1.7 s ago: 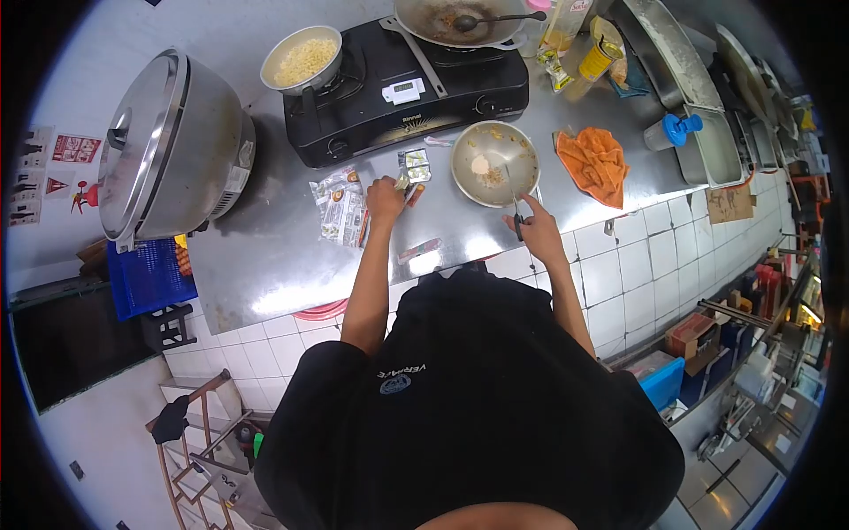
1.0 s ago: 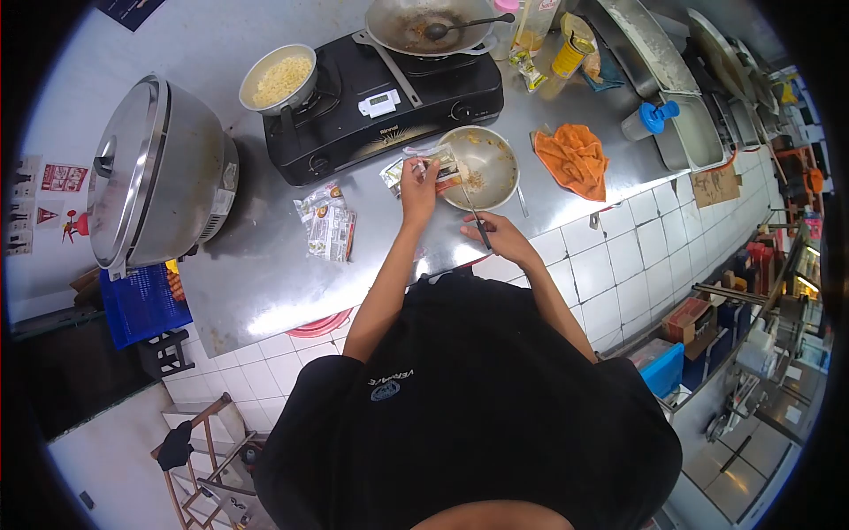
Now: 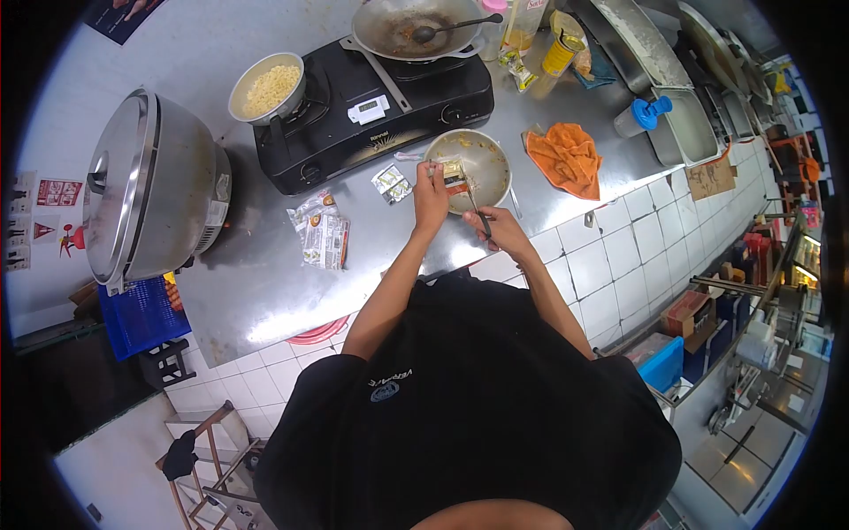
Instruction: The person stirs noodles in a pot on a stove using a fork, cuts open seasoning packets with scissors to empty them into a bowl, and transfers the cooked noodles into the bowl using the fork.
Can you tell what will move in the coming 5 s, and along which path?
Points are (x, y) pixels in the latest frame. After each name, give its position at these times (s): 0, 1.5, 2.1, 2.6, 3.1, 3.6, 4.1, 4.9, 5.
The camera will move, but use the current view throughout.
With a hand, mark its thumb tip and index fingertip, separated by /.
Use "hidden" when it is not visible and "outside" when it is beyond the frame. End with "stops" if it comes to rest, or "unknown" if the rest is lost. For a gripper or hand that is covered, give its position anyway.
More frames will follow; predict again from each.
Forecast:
black-handled scissors: (479, 215) (475, 184) (481, 181) (476, 185) (475, 185) (479, 185) stops
oil and sauce sachet: (452, 178) (456, 178) (451, 170) (457, 171) (460, 172) (465, 174) stops
left hand: (439, 166)/(438, 169) (448, 169)/(441, 170) (450, 168)/(448, 160) (457, 169)/(449, 170) (453, 181)/(448, 170) (458, 183)/(452, 175) (466, 177)/(457, 181) stops
right hand: (466, 214)/(468, 221) (467, 189)/(470, 203) (468, 199)/(491, 205) stops

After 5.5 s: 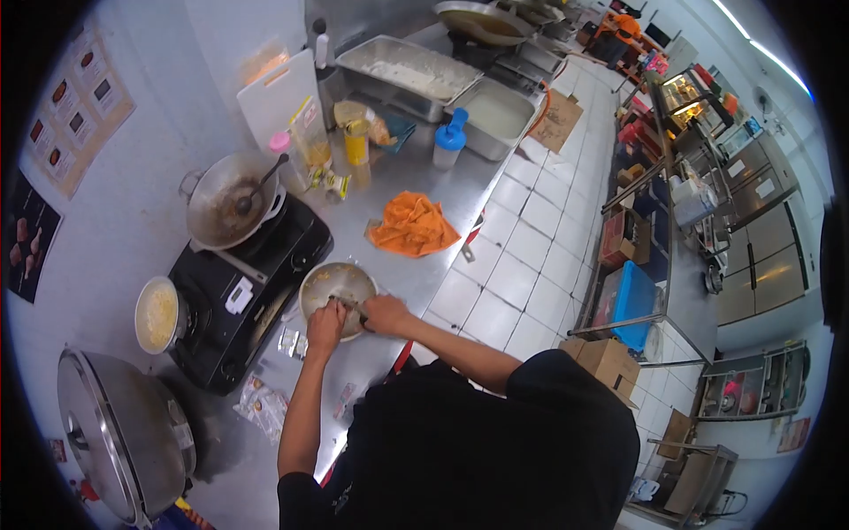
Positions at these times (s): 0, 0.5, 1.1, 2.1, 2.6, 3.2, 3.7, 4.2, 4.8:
black-handled scissors: (356, 309) (373, 314) (370, 309) (345, 322) (340, 336) (340, 354) stops
oil and sauce sachet: (340, 303) (325, 306) (288, 340) (284, 348) stops
clear printed plastic pouch with orange edge: (269, 413) (269, 413) (269, 413) (277, 414) (298, 408) (328, 407) stops
left hand: (342, 303)/(337, 307) (320, 308)/(321, 304) (282, 348)/(280, 348) (280, 422)/(273, 422) (295, 402)/(282, 388) (325, 412)/(325, 405) (323, 416)/(319, 411) stops
right hand: (362, 328)/(373, 314) (386, 326)/(389, 298) (379, 324)/(388, 302) (352, 339)/(357, 313) (345, 353)/(349, 327) (337, 369)/(342, 346) (339, 367)/(345, 345) stops

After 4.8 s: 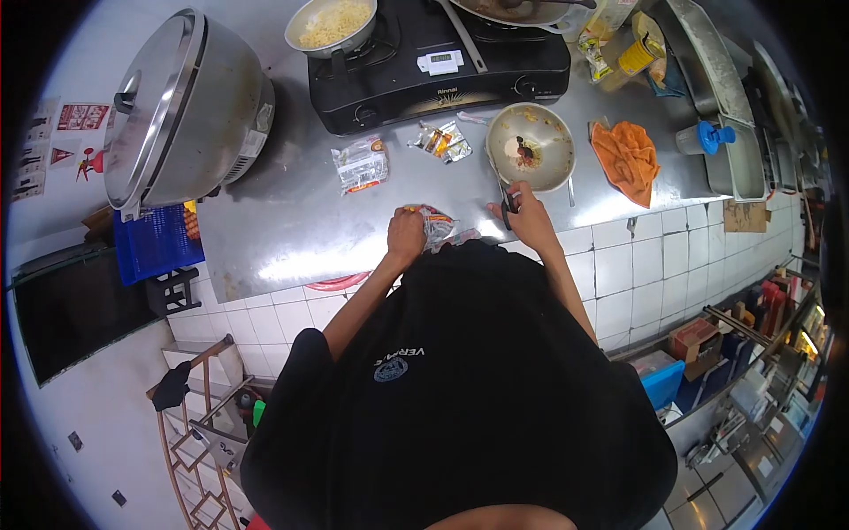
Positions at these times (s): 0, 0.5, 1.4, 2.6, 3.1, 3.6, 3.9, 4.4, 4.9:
black-handled scissors: (504, 195) (498, 201) (429, 196) (463, 165) (520, 154) (539, 194) (545, 183) (548, 175) (545, 175)
oil and sauce sachet: hidden hidden hidden (442, 175) (492, 157) (522, 132) (530, 142) (531, 142) (525, 148)
silver seasoning powder sachet: hidden hidden hidden (408, 194) (431, 173) stops
left hand: (415, 228)/(416, 219) (416, 230)/(415, 221) (421, 227)/(417, 221) (413, 182)/(419, 178) (486, 160)/(480, 153) (514, 125)/(513, 129) (526, 131)/(521, 130) (533, 135)/(524, 132) (526, 141)/(515, 137)
right hand: (492, 208)/(514, 195) (485, 214)/(507, 199) (443, 213)/(442, 190) (449, 183)/(461, 162) (502, 166)/(516, 146) (525, 194)/(524, 195) (532, 183)/(529, 192) (537, 175)/(534, 191) (539, 168)/(537, 189)

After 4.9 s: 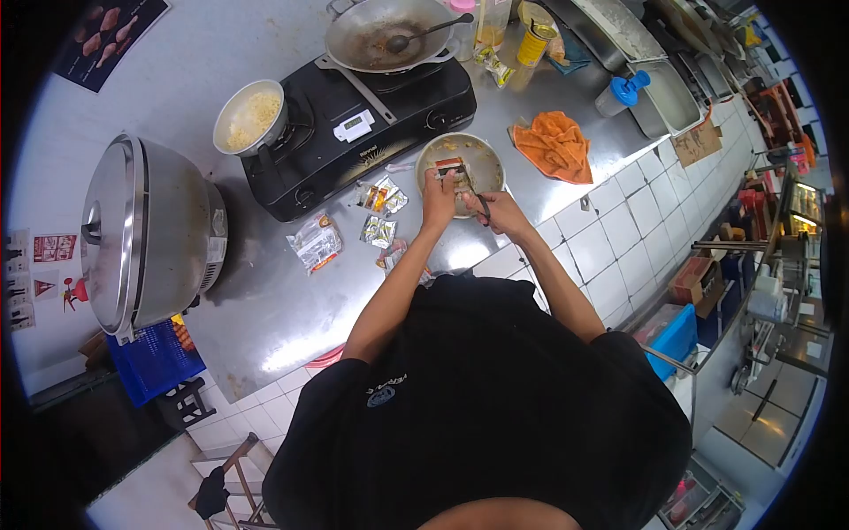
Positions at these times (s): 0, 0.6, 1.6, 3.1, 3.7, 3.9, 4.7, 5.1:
black-handled scissors: (475, 196) (477, 191) (472, 191) (471, 192) (484, 204) (490, 212) (490, 216) (489, 209)
oil and sauce sachet: (452, 178) (453, 174) (447, 170) (458, 180) (453, 173) (440, 172) (371, 196) (371, 196)
left hand: (450, 171)/(441, 171) (454, 174)/(443, 170) (447, 164)/(440, 163) (460, 179)/(449, 184) (453, 171)/(442, 180) (441, 172)/(436, 175) (376, 233)/(344, 223) (378, 230)/(372, 230)
right hand: (466, 193)/(473, 212) (466, 186)/(473, 203) (457, 206)/(483, 209) (461, 210)/(487, 212) (469, 218)/(493, 221) (474, 221)/(494, 223) (474, 221)/(490, 224) (474, 216)/(483, 219)

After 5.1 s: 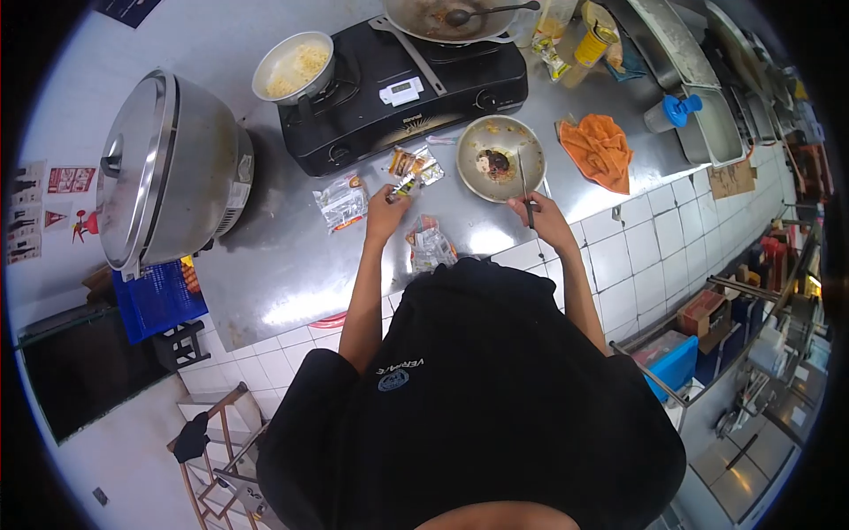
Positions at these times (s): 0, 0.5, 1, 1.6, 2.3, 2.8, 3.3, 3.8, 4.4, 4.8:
black-handled scissors: (527, 199) (538, 188) (523, 191) (519, 187) (521, 181) (524, 175) (524, 175) (518, 180) (517, 179) (522, 174)
silver seasoning powder sachet: (405, 188) (480, 148) (498, 146) (500, 149) (506, 160) (501, 163) (499, 152) (503, 154) (505, 156) (502, 149)
left hand: (410, 199)/(403, 198) (479, 148)/(474, 142) (495, 138)/(486, 131) (493, 137)/(482, 130) (499, 144)/(487, 143) (504, 150)/(493, 148) (503, 150)/(493, 134) (503, 156)/(508, 148) (505, 158)/(504, 151) (493, 157)/(498, 147)
right hand: (511, 203)/(519, 208) (525, 187)/(528, 206) (508, 196)/(516, 208) (507, 188)/(510, 203) (508, 181)/(516, 198) (510, 178)/(522, 197) (509, 181)/(525, 194) (504, 193)/(529, 198) (507, 190)/(530, 194) (508, 188)/(532, 189)

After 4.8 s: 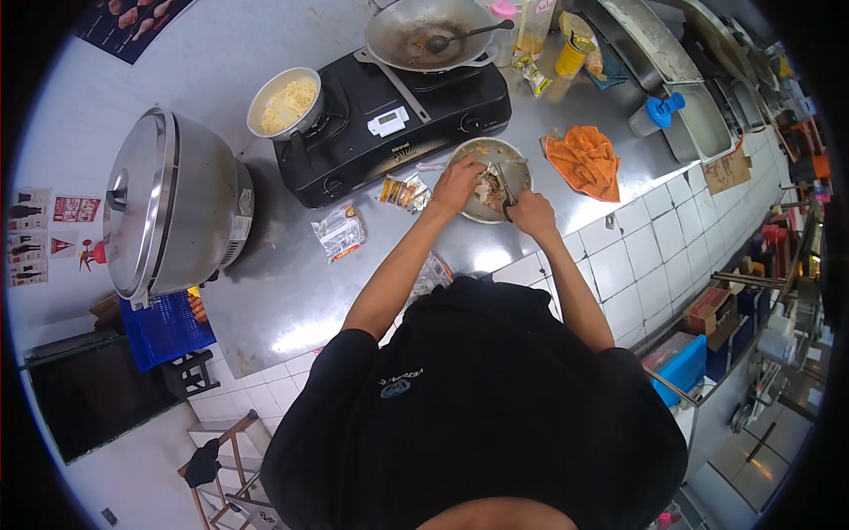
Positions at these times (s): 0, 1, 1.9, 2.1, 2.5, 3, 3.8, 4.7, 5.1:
black-handled scissors: (508, 193) (511, 194) (523, 207) (524, 212) (523, 213) (465, 229) (435, 217) stops
silver seasoning powder sachet: (487, 171) (488, 170) (489, 185) (489, 184) (489, 183) (393, 187) stops
metal fork: hidden hidden hidden hidden hidden (523, 210) (523, 210) (361, 102) (254, 104)
left hand: (479, 180)/(483, 169) (483, 171)/(484, 167) (491, 173)/(486, 171) (487, 169)/(482, 171) (485, 166)/(483, 166) (379, 192)/(385, 190) (383, 197)/(369, 190) (300, 161)/(314, 159) (293, 159)/(309, 162)
right hand: (495, 208)/(520, 207) (497, 210)/(522, 215) (507, 216)/(531, 230) (507, 217)/(531, 232) (501, 217)/(525, 229) (439, 242)/(456, 223) (468, 204)/(468, 196) (408, 107)/(412, 104) (281, 87)/(285, 87)

